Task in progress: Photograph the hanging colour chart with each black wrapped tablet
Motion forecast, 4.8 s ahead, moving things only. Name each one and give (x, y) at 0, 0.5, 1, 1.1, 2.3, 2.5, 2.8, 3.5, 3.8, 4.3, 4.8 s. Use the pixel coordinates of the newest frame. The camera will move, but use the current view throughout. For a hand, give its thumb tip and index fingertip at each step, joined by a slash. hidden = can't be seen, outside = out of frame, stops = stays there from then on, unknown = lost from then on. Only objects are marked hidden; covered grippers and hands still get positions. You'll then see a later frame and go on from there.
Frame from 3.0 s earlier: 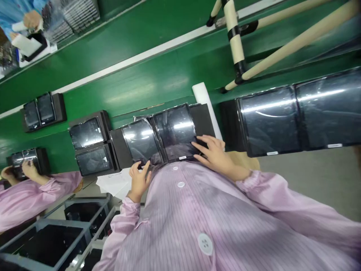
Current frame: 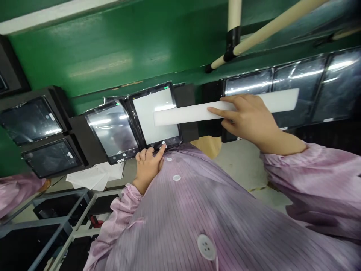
white foam strip: (226, 108) (231, 111) (207, 69) (198, 72) (193, 75) stops
black wrapped tablet: (113, 131) (113, 131) (113, 131) (113, 131) (113, 135) (112, 138) (149, 130) (338, 92) (354, 88) outside outside
left hand: (161, 156)/(163, 146) (151, 162)/(155, 153) (132, 163)/(131, 154) (134, 162)/(133, 153) (96, 152)/(98, 144) (96, 156)/(93, 145) (126, 159)/(119, 142) (328, 135)/(280, 98) (338, 142)/(310, 91) (331, 135)/(355, 92) (343, 128)/outside
right hand: (223, 114)/(209, 109) (225, 118)/(211, 112) (200, 112)/(215, 90) (195, 107)/(203, 91) (178, 135)/(184, 116) (171, 144)/(170, 125) (192, 167)/(187, 127) outside/(360, 92) outside outside outside

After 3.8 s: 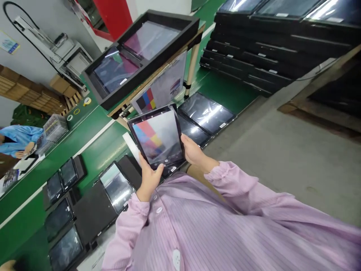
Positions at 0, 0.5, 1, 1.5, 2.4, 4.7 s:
black wrapped tablet: (157, 139) (173, 125) (176, 125) (178, 124) (182, 131) (127, 194)
black wrapped tablet: (118, 187) (118, 187) (118, 187) (118, 187) (118, 187) (153, 160)
black foam tray: (103, 202) (103, 202) (103, 202) (103, 202) (103, 202) (139, 180)
left hand: (161, 163)/(139, 150) (179, 155)/(151, 144) (192, 146)/(163, 146) (190, 146)/(169, 148) (184, 154)/(166, 148) unknown
right hand: (179, 134)/(169, 133) (190, 126)/(178, 125) (205, 118)/(189, 119) (205, 122)/(191, 123) (209, 122)/(191, 120) (174, 140)/(166, 128)

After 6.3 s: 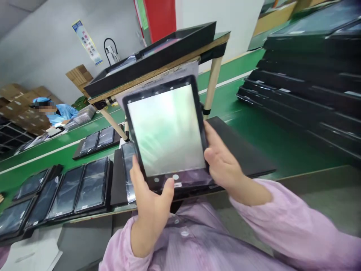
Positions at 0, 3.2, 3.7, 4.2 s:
black wrapped tablet: (168, 135) (205, 168) stops
black foam tray: (98, 143) (125, 132) (97, 148) (93, 147)
black wrapped tablet: (90, 143) (115, 133) (91, 148) (88, 146)
black wrapped tablet: (105, 137) (129, 127) (110, 141) (107, 139)
left hand: (169, 177)/(136, 155) (99, 139)/(100, 141) (65, 156)/(66, 158) (62, 158)/(61, 156)
right hand: (207, 143)/(198, 119) (111, 141)/(118, 138) unknown

